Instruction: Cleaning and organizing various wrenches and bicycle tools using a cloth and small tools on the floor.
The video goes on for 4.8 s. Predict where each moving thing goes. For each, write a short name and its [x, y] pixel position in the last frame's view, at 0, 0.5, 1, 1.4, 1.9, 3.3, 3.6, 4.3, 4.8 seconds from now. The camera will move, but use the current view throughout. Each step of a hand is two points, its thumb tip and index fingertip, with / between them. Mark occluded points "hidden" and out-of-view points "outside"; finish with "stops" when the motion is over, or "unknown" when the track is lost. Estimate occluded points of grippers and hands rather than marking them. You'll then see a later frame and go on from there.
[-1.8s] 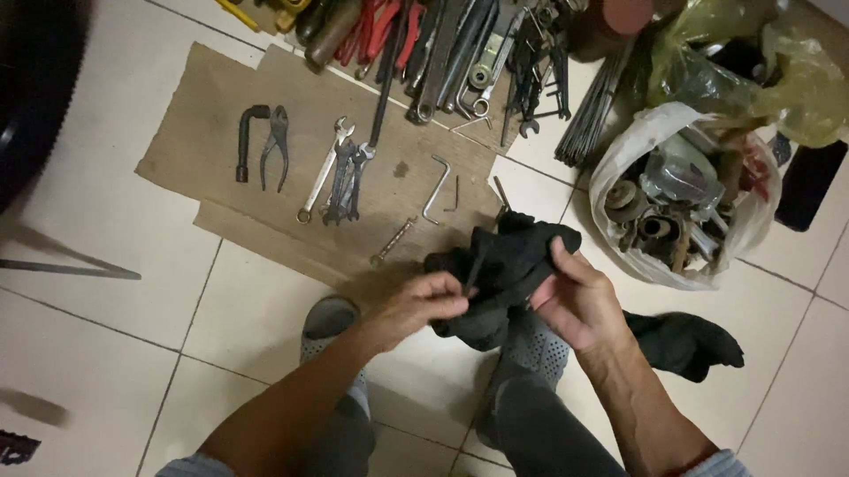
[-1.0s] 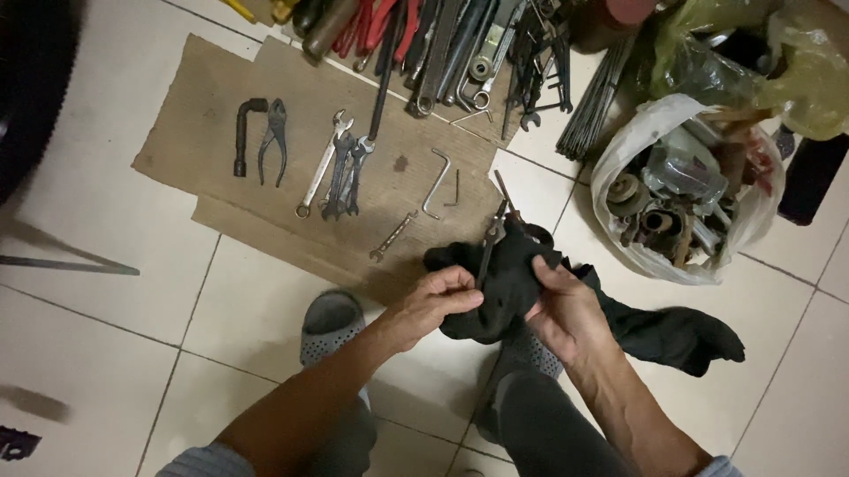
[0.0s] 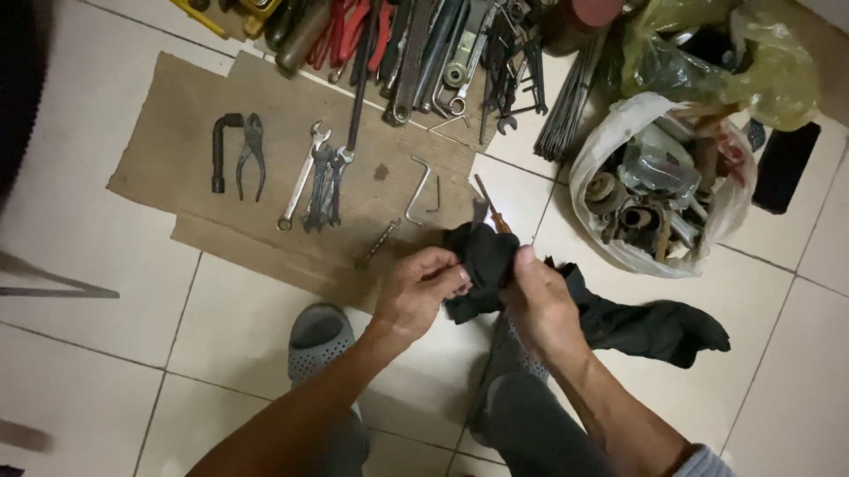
black cleaning cloth: [480, 268] [479, 257] [502, 254] [496, 250] [491, 250] [473, 284] [459, 277] [502, 252] [477, 272]
dark open-end wrench: [475, 236] [495, 240] [500, 267] [503, 274] [484, 268] hidden [441, 235] [484, 262] [458, 241]
left hand: [470, 274]/[465, 273] [478, 279]/[478, 272] [492, 285]/[491, 284] [491, 283]/[493, 293] [471, 292]/[470, 291] [466, 259]/[457, 265] [445, 236]/[447, 253] [440, 261]/[463, 249] [423, 199]/[440, 211]
right hand: [512, 257]/[491, 268] [492, 259]/[497, 245] [518, 230]/[528, 228] [522, 235]/[527, 225] [526, 237]/[531, 211] [471, 281]/[471, 268] [466, 287]/[465, 280] [529, 243]/[533, 235] [520, 254]/[511, 242]

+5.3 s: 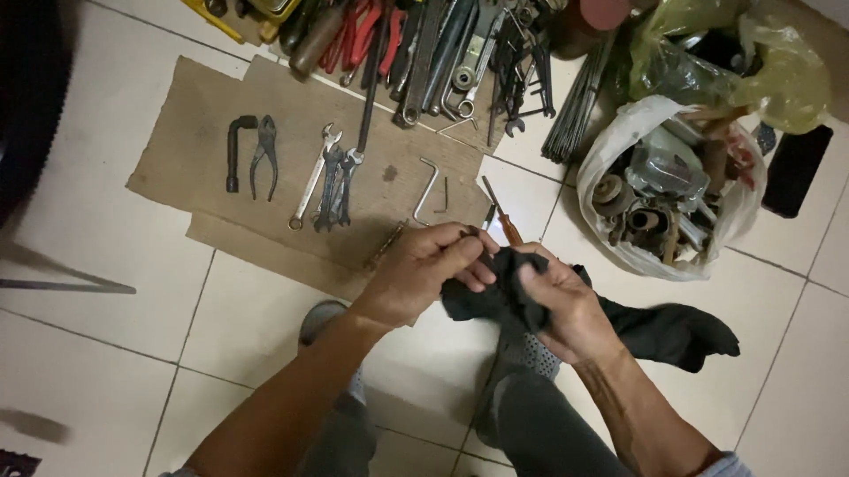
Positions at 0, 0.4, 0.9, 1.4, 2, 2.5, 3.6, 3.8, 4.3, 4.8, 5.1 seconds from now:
black cleaning cloth: [497, 291] [478, 299] [479, 310] [474, 309] [465, 293] [465, 297] [469, 260] [478, 255] [475, 284] [471, 279] [485, 261]
dark open-end wrench: [486, 254] hidden hidden hidden [421, 256] [358, 190] [347, 196] stops
silver Z-shaped hex key: [426, 191] [426, 191] [426, 191] [426, 191] [426, 191] [426, 191] [470, 296] [486, 269] [461, 300] [438, 266] [430, 260]
left hand: [470, 239]/[486, 246] [460, 267]/[465, 254] [451, 273]/[466, 267] [459, 273]/[468, 265] [414, 241]/[419, 250] [362, 193]/[358, 194] [465, 274]/[465, 271] [474, 286]/[479, 283] [430, 278]/[443, 274] [452, 261]/[453, 267] [438, 255]/[441, 283]
right hand: [529, 266]/[509, 261] [487, 306]/[491, 300] [484, 314]/[491, 308] [471, 296]/[482, 293] [466, 314]/[479, 316] [482, 323]/[483, 312] [492, 250]/[486, 246] [513, 239]/[507, 237] [492, 290]/[493, 271] [473, 283]/[485, 272] [498, 254]/[502, 239]

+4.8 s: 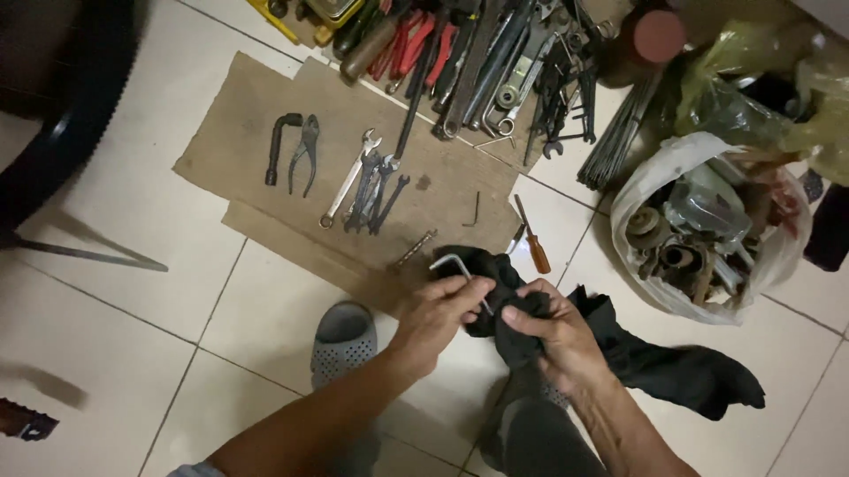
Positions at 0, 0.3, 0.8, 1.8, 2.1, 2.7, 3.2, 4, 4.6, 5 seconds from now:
black cleaning cloth: [504, 299] [522, 283] [506, 285] [520, 290] [506, 277] [528, 291] [509, 290] [497, 293] [488, 310] [493, 315]
silver Z-shaped hex key: [474, 284] [469, 277] [510, 308] [514, 296] [519, 300] [517, 310] [505, 317] [486, 327] [470, 334] [382, 236]
left hand: [489, 280]/[487, 285] [477, 273]/[477, 301] [502, 308]/[503, 313] [491, 288]/[485, 308] [495, 313]/[497, 324] [501, 307]/[502, 328] [494, 272]/[490, 264] [473, 332]/[464, 329] [440, 354]/[443, 348] [374, 265]/[376, 261]
right hand: [506, 304]/[518, 293] [537, 278]/[540, 263] [523, 297]/[535, 267] [557, 271]/[550, 268] [531, 275]/[559, 259] [552, 276]/[554, 266] [515, 287]/[532, 265] [513, 328]/[518, 303] [519, 325]/[527, 318] [523, 327]/[535, 328]

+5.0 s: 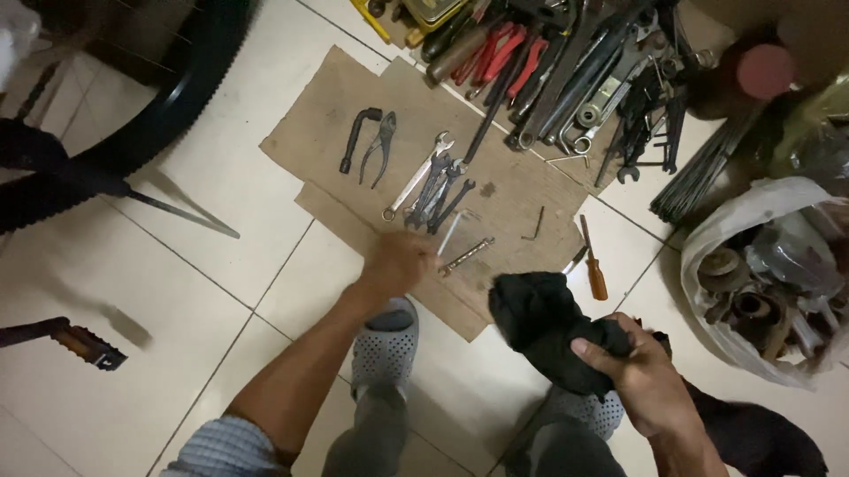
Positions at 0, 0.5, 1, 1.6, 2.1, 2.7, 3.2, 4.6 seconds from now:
black cleaning cloth: [549, 329] [548, 326] [550, 325] [550, 326] [548, 328] [553, 329] [546, 329] [577, 299]
dark open-end wrench: [452, 205] [452, 205] [452, 205] [461, 182] hidden hidden hidden hidden
silver Z-shaped hex key: [448, 235] [477, 205] [489, 193] [509, 197] stops
bunch of wrenches: [426, 184] [426, 184] [426, 184] [426, 184] [428, 165] [423, 167] [411, 155] [431, 165]
small shiny wrench: [467, 256] [467, 256] [467, 256] [467, 256] [467, 256] [467, 256] [467, 256] [547, 325]
left hand: [436, 261]/[437, 258] [458, 228]/[453, 230] [476, 214]/[471, 213] [483, 208]/[478, 199] [424, 192]/[411, 169] [421, 191]/[405, 162] [403, 177]/[402, 148] [560, 328]/[555, 324]
right hand: [580, 345]/[592, 349] [580, 342]/[604, 350] [581, 343]/[604, 349] [584, 345]/[599, 345] [582, 347]/[589, 344] [585, 347]/[594, 344] [582, 345]/[590, 344] [580, 298]/[600, 281]

